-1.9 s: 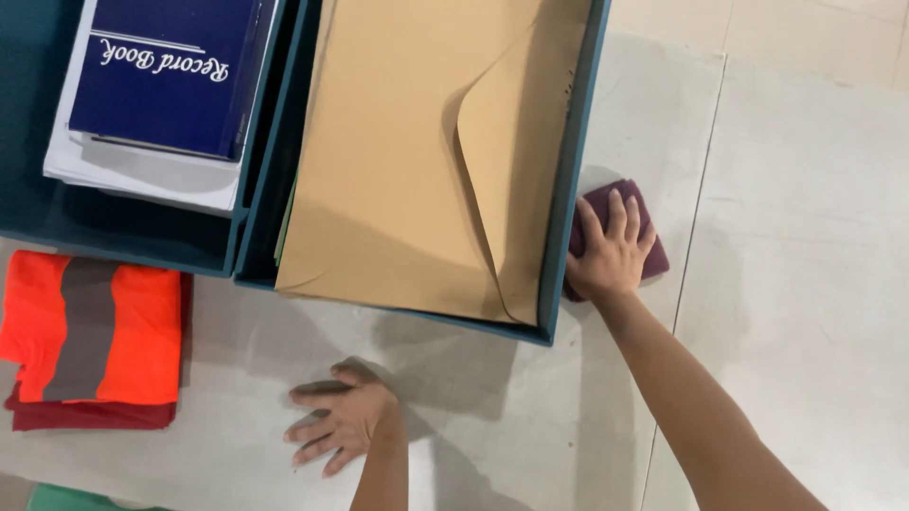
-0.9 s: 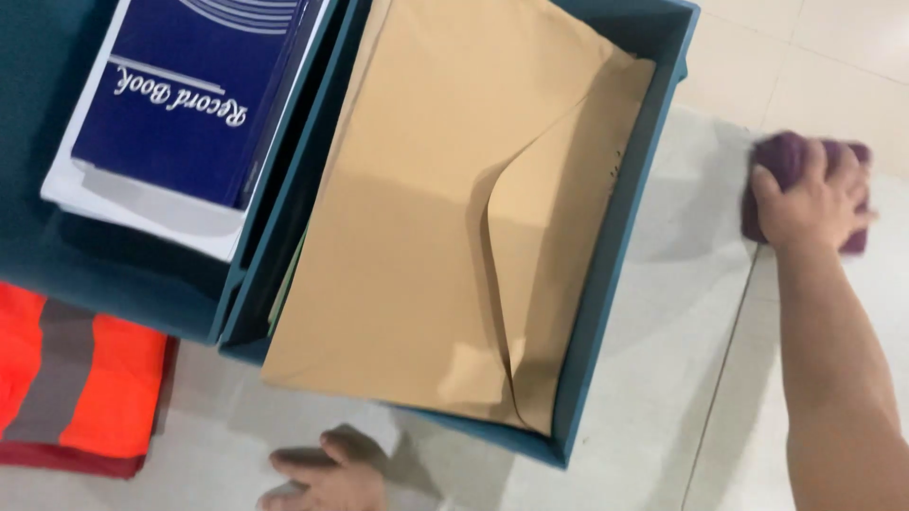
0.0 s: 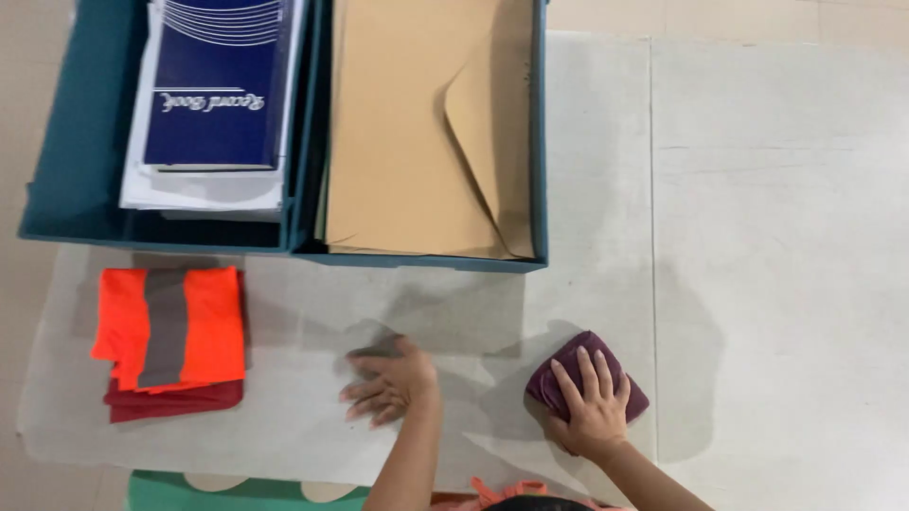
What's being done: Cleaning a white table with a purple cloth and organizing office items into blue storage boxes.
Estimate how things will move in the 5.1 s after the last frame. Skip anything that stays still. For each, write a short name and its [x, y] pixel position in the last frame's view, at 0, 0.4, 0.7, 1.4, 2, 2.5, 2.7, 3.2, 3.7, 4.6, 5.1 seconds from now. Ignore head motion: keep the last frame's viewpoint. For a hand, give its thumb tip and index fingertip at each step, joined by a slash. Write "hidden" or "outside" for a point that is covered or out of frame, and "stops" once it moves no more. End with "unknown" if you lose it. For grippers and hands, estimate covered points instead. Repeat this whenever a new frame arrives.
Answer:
purple cloth: [587, 383] [518, 385] [480, 378] [537, 258] [550, 170] [547, 32] outside outside outside outside outside
left hand: [398, 337]/[345, 361] [440, 411]/[422, 374] [411, 340]/[404, 311] [414, 121]/[368, 83] [394, 109]/[349, 82] [398, 106]/[352, 77] [399, 102]/[354, 69] [401, 102]/[358, 69] [402, 109]/[380, 79] [394, 102]/[373, 75] [369, 95]/[359, 69]
right hand: [549, 415]/[552, 358] [494, 410]/[480, 370] [456, 396]/[443, 365] [507, 269]/[522, 234] [529, 172]/[540, 143] [527, 37]/[537, 13] outside outside outside outside [306, 29]/[306, 10]

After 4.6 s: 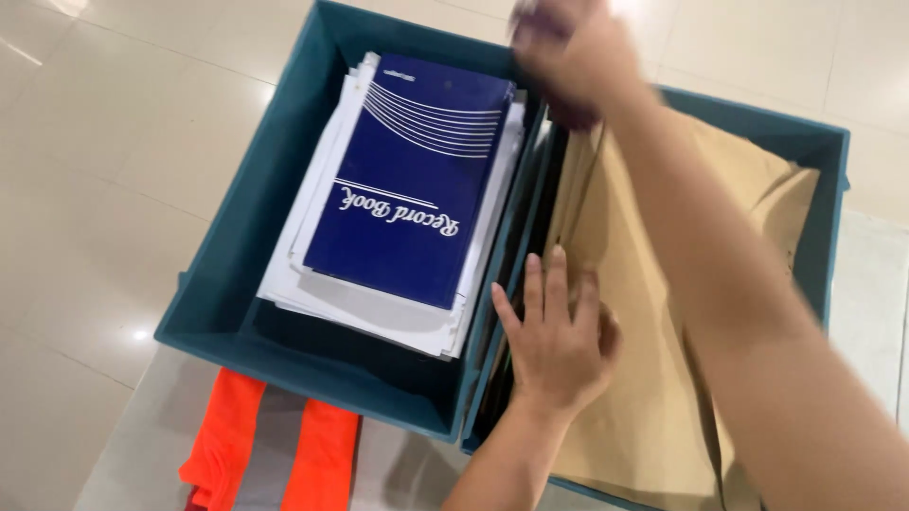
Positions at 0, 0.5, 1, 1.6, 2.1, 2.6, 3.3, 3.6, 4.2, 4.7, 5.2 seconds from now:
purple cloth: [557, 57] [532, 131] [487, 343] [465, 409] [413, 386] [392, 358] [412, 435] [397, 428] [288, 399] [93, 391] [62, 371]
left hand: [608, 313]/[587, 268] [615, 346]/[615, 311] [403, 465]/[360, 434] [301, 502]/[254, 485] [376, 497]/[339, 470] outside outside outside [136, 299]/[156, 260] [155, 314]/[175, 292] [141, 269]/[166, 256]
right hand: [522, 49]/[533, 18] [486, 157]/[491, 132] [447, 395]/[436, 355] [452, 456]/[418, 436] [396, 421]/[358, 404] [383, 390]/[343, 371] [346, 437]/[364, 385] [340, 423]/[391, 374] [235, 382]/[283, 363] [53, 367]/[77, 352] [27, 344]/[49, 329]

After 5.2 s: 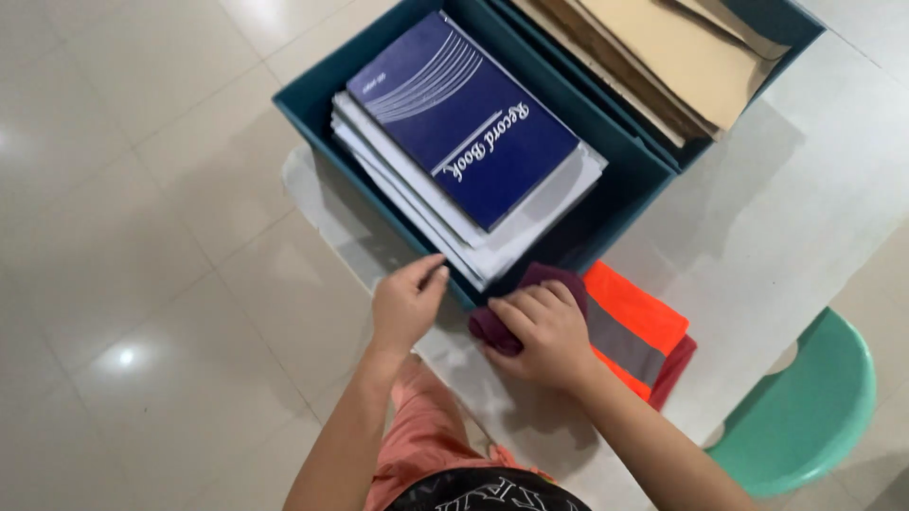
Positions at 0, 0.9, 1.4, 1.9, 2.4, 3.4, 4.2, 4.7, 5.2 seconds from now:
purple cloth: [527, 307] [424, 328] [349, 238] [300, 196] [413, 336] [222, 79] [332, 41] [352, 14] [414, 20]
left hand: [449, 272]/[445, 256] [279, 98]/[281, 89] [251, 85]/[279, 81] [261, 85]/[280, 87] [281, 92]/[295, 107] [202, 80]/[250, 73] [286, 109]/[281, 96] [275, 104]/[278, 103] [278, 108]/[281, 107]
right hand: [485, 345]/[493, 303] [405, 348]/[416, 297] [332, 257]/[320, 206] [280, 201]/[267, 163] [398, 353]/[413, 293] [221, 110]/[209, 42] [327, 70]/[320, 18] [342, 35]/outside [406, 43]/outside

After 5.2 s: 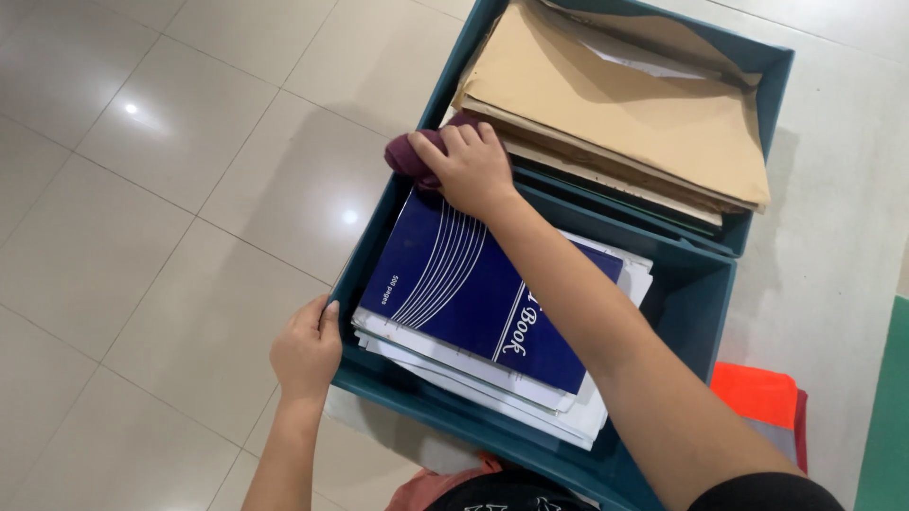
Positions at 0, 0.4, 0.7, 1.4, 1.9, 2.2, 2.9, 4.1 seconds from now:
purple cloth: [438, 153] [526, 190] [616, 204] [718, 246] [695, 385] [683, 476] outside [864, 455]
left hand: [329, 304]/[328, 298] [327, 308]/[328, 304] [328, 307]/[324, 301] [326, 317]/[324, 311] [444, 332]/[412, 283] [500, 366]/[478, 310] [610, 439]/[602, 380] [838, 414]/[819, 380]
right hand: [433, 176]/[412, 134] [524, 215]/[504, 178] [607, 225]/[596, 185] [699, 263]/[712, 223] [673, 397]/[700, 365] [663, 490]/[693, 460] outside [840, 465]/[871, 423]

